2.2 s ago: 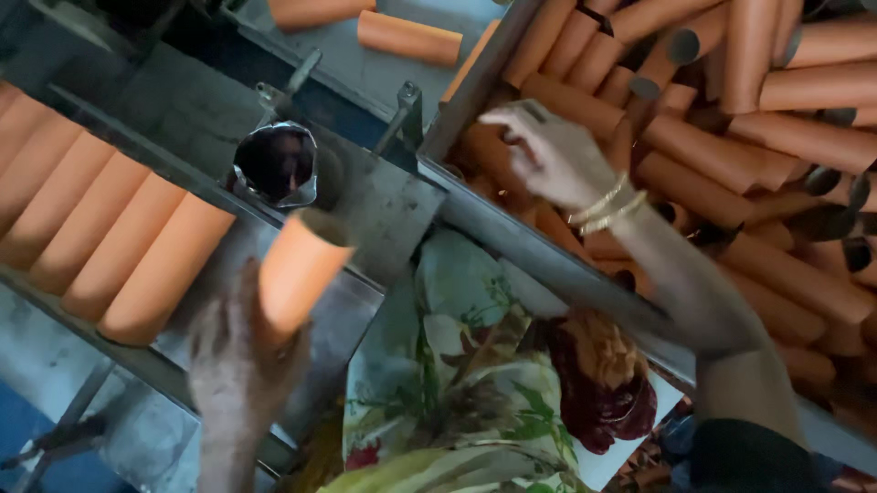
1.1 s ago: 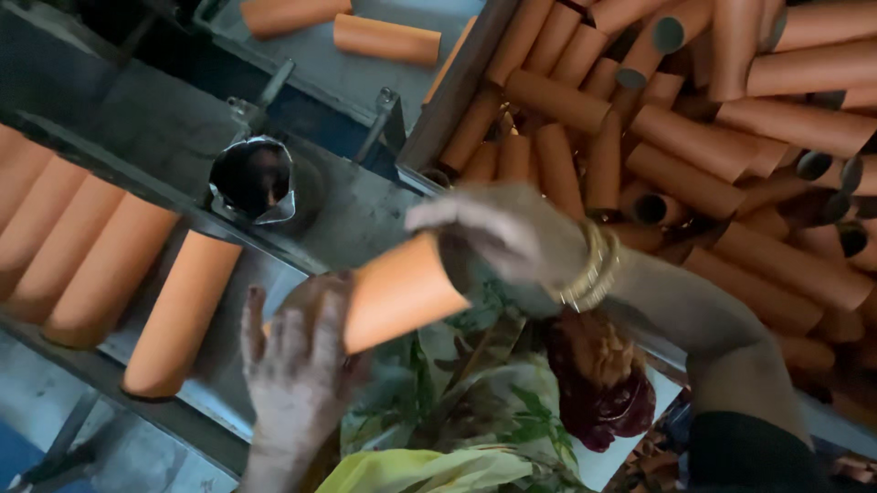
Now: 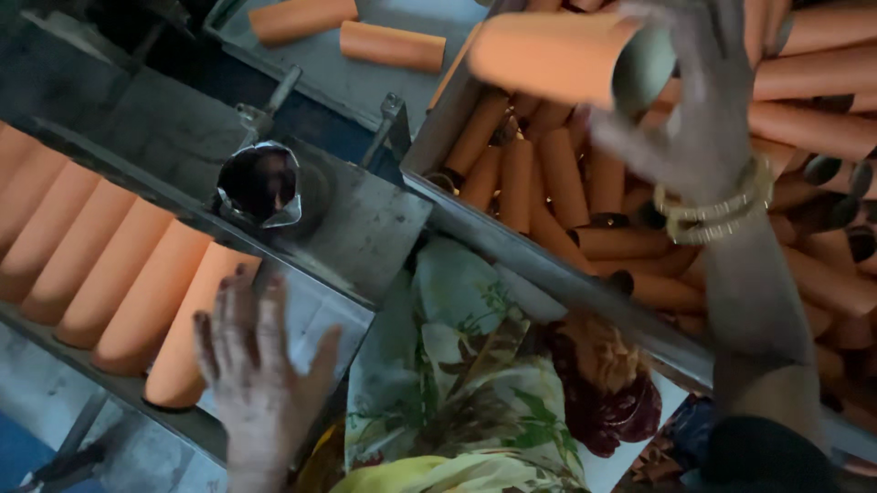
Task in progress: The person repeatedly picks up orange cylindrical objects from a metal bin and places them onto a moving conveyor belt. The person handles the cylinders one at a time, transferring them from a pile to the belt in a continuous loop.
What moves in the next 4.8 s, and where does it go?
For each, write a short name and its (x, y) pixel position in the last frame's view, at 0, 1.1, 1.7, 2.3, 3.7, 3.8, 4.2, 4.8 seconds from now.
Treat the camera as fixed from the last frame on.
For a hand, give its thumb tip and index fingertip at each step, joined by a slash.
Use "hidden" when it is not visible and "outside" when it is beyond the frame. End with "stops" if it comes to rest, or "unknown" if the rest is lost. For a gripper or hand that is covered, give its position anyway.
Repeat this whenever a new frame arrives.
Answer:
orange cardboard tube: (199, 326) (126, 309) (126, 309) (126, 309) hidden hidden hidden hidden
orange cardboard tube: (569, 58) (207, 310) (166, 322) (123, 318) (123, 318) (123, 318) hidden hidden
orange cardboard tube: hidden (586, 110) (608, 136) (233, 361) (129, 336) stops
orange cardboard tube: hidden hidden (620, 180) (288, 416) (197, 338) (199, 335) (158, 379) (158, 379)
orange cardboard tube: hidden hidden hidden hidden (596, 115) (596, 113) (531, 138) (214, 342)
left hand: (333, 330)/(272, 280) (236, 362)/(172, 331) (240, 359)/(177, 332) (298, 385)/(212, 331) (244, 376)/(172, 345) (242, 375)/(170, 343) (308, 367)/(224, 321) (229, 364)/(165, 324)
right hand: (586, 112)/(615, 33) (530, 167)/(525, 152) (664, 158)/(676, 146) (282, 297)/(276, 278) (556, 129)/(569, 125) (565, 136)/(568, 128) (580, 168)/(587, 160) (588, 229)/(582, 210)

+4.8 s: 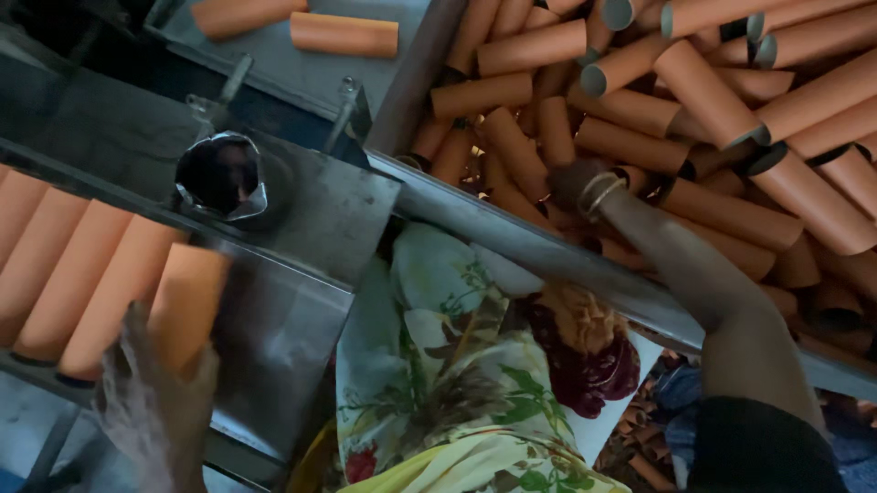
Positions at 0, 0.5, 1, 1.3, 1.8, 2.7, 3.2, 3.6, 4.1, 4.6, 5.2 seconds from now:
orange cardboard tube: (517, 153) (517, 153) (517, 153) (515, 143) (503, 105) (191, 313) (181, 302) (179, 304) (84, 337) (84, 337) hidden
orange cardboard tube: (185, 304) (129, 296) (129, 296) (129, 296) (129, 296) hidden hidden hidden hidden hidden hidden
orange cardboard tube: (556, 133) (559, 94) (261, 287) (188, 308) (114, 300) (114, 300) (114, 300) (114, 300) (114, 300) hidden hidden
orange cardboard tube: hidden hidden hidden hidden hidden (509, 97) (508, 108) (527, 58) (372, 308) (165, 310) (154, 344)
orange cardboard tube: hidden hidden hidden hidden hidden (481, 124) (481, 124) (538, 110) (338, 286) (403, 360) (331, 319)
left hand: (207, 349)/(135, 310) (281, 324)/(203, 276) (271, 346)/(209, 292) (205, 365)/(142, 331) (260, 336)/(195, 295) (211, 361)/(146, 332) (201, 350)/(136, 334) (199, 345)/(138, 327) (352, 374)/(280, 324) (196, 352)/(130, 312) (338, 364)/(288, 300)
right hand: (562, 199)/(555, 181) (594, 135)/(607, 125) (497, 172)/(478, 144) (541, 197)/(516, 169) (546, 108)/(547, 82) (548, 128)/(559, 94) (519, 148)/(523, 131) (557, 76)/(561, 67) (496, 273)/(507, 267) (457, 320)/(440, 318) (446, 274)/(431, 260)

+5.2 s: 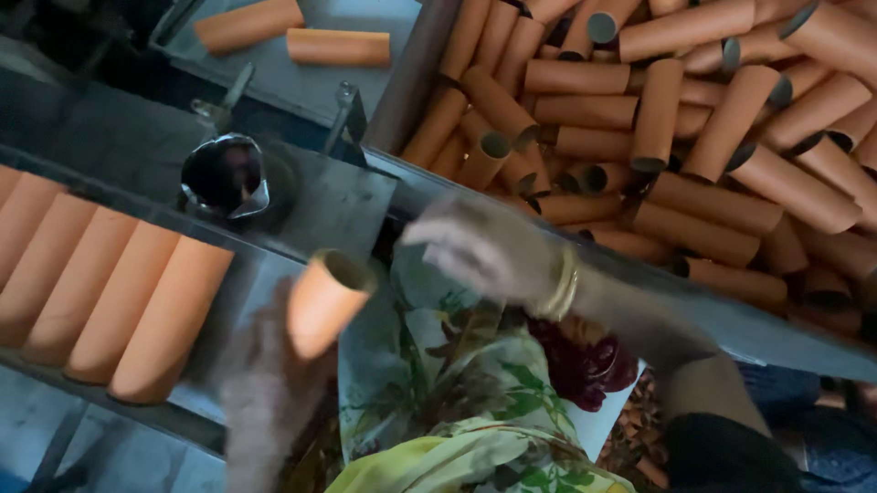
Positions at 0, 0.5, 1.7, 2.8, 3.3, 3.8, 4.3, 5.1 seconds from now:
orange cardboard tube: (326, 301) (175, 299) (126, 291) (126, 291) hidden hidden hidden hidden
orange cardboard tube: (656, 115) (665, 84) (197, 278) (117, 301) (117, 301) (117, 301) hidden hidden
orange cardboard tube: (577, 78) (577, 78) (577, 78) (407, 126) (212, 301) (141, 282) stops
orange cardboard tube: (585, 112) (585, 112) (585, 112) (464, 167) (391, 302) (363, 313) (219, 308) (144, 292)
orange cardboard tube: (481, 163) (481, 163) (481, 163) (481, 163) (481, 163) (481, 163) (482, 159) (373, 289)
left hand: (334, 347)/(285, 283) (188, 346)/(136, 312) (218, 332)/(163, 298) (297, 335)/(230, 294) (233, 357)/(161, 299) (363, 358)/(318, 300) (230, 358)/(161, 307) (345, 337)/(315, 281)
right hand: (436, 252)/(421, 239) (646, 135)/(651, 102) (634, 112)/(660, 74) (521, 127)/(518, 90) (430, 263)/(411, 251) (403, 298)/(383, 300) (514, 171)/(485, 138) (454, 286)/(422, 225)

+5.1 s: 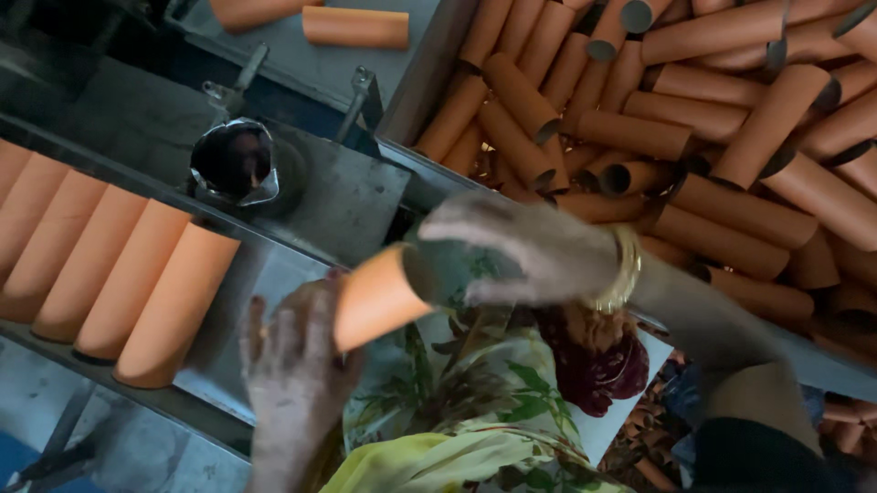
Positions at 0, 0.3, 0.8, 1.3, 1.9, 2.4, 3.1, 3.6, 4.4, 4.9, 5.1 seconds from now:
orange cardboard tube: (384, 294) (222, 311) (214, 297) (166, 287) (119, 300) (119, 300) (119, 300) hidden hidden hidden hidden
orange cardboard tube: hidden hidden hidden (516, 66) (344, 119) (175, 299) (158, 280) (138, 286) (138, 286) hidden hidden
orange cardboard tube: hidden hidden hidden (515, 105) (385, 195) (258, 311) (231, 310) (223, 310) (170, 298) stops
orange cardboard tube: hidden hidden hidden hidden hidden (474, 152) (493, 137) (494, 128) (300, 295) (234, 300) (214, 310)
orange cardboard tube: hidden hidden hidden hidden hidden (618, 128) (618, 128) (618, 128) (618, 128) (608, 116) (568, 44)
left hand: (354, 338)/(324, 283) (249, 359)/(178, 314) (241, 343)/(168, 323) (239, 347)/(162, 316) (216, 351)/(126, 336) (270, 345)/(181, 303) (238, 348)/(172, 315) (231, 351)/(167, 325) (305, 339)/(255, 286) (247, 344)/(185, 299) (285, 330)/(209, 287)
right hand: (466, 290)/(435, 227) (513, 194)/(499, 152) (537, 176)/(525, 132) (560, 94)/(547, 76) (484, 133)/(478, 128) (314, 236)/(269, 232) (482, 198)/(468, 168) (499, 144)/(485, 122) (538, 139)/(527, 101) (630, 95)/(625, 72) (603, 57)/(588, 47)

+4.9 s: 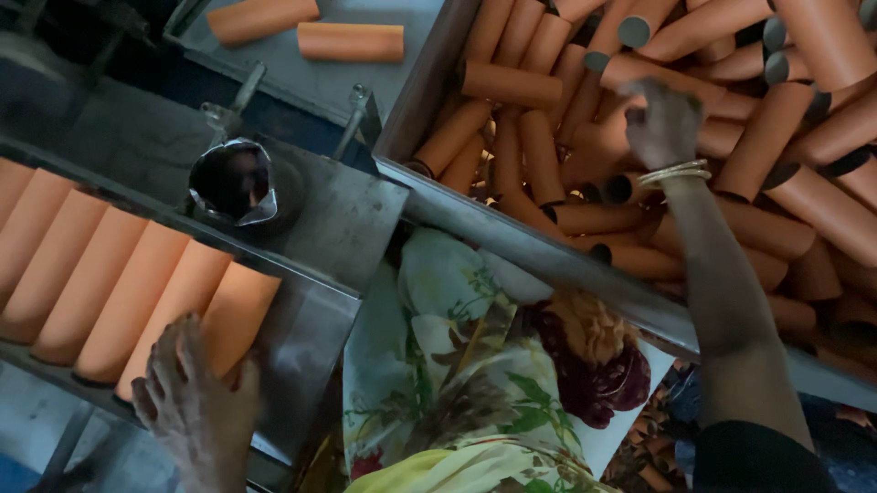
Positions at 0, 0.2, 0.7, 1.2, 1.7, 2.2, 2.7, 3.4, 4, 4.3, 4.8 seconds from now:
orange cardboard tube: (236, 318) (215, 331) (165, 319) (165, 319) (165, 319) hidden hidden hidden hidden hidden hidden
orange cardboard tube: (610, 134) (570, 70) (294, 311) (236, 321) (212, 316) (163, 314) (163, 314) (163, 314) hidden hidden hidden
orange cardboard tube: (511, 85) (511, 85) (511, 85) (528, 88) (577, 72) (378, 307) (223, 334) (185, 323) (183, 332) stops
orange cardboard tube: hidden hidden hidden hidden hidden hidden hidden (604, 121) (581, 124) (560, 120) (365, 341)
orange cardboard tube: hidden hidden hidden hidden hidden hidden hidden (700, 119) (702, 150) stops
left hand: (248, 361)/(187, 317) (286, 348)/(211, 307) (302, 354)/(245, 311) (250, 368)/(184, 335) (251, 365)/(182, 336) (362, 358)/(304, 311) (237, 383)/(170, 348) (240, 379)/(171, 350) (229, 373)/(166, 357) (290, 371)/(224, 334) (356, 371)/(335, 314)
right hand: (632, 113)/(627, 90) (605, 81)/(589, 71) (421, 197)/(400, 195) (486, 117)/(468, 88) (578, 88)/(580, 79) (453, 300)/(453, 288) (583, 173)/(578, 153) (675, 159)/(689, 156) (607, 153)/(622, 122) (575, 154)/(603, 102) (568, 236)/(558, 189)

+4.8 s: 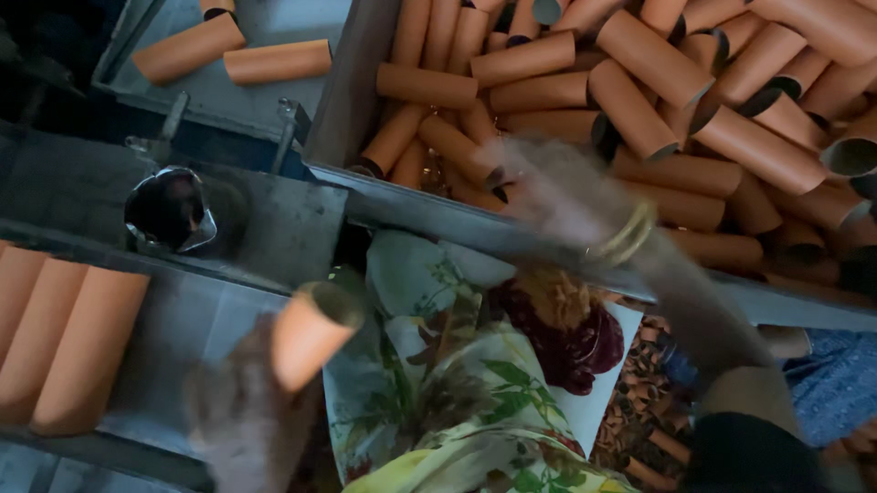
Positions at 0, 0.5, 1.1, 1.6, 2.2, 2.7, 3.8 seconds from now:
orange cardboard tube: (312, 336) (165, 342) (133, 339) (49, 357) (49, 357) (49, 357) hidden
orange cardboard tube: (654, 58) (654, 58) (639, 17) (304, 348) (218, 342) (83, 345) (83, 345)
orange cardboard tube: (632, 110) (632, 110) (596, 78) (373, 402) (389, 353) (368, 347) (142, 353)
orange cardboard tube: hidden hidden hidden (527, 95) (527, 95) (527, 95) (548, 85)
left hand: (316, 370)/(283, 316) (179, 393)/(127, 366) (185, 373)/(124, 364) (320, 445)/(268, 334) (243, 385)/(182, 334) (337, 397)/(279, 328) (175, 395)/(117, 383)
right hand: (505, 204)/(487, 160) (665, 136)/(689, 78) (655, 87)/(639, 75) (408, 388)/(381, 379) (439, 328)/(410, 326) (437, 308)/(394, 307) (574, 92)/(584, 87)

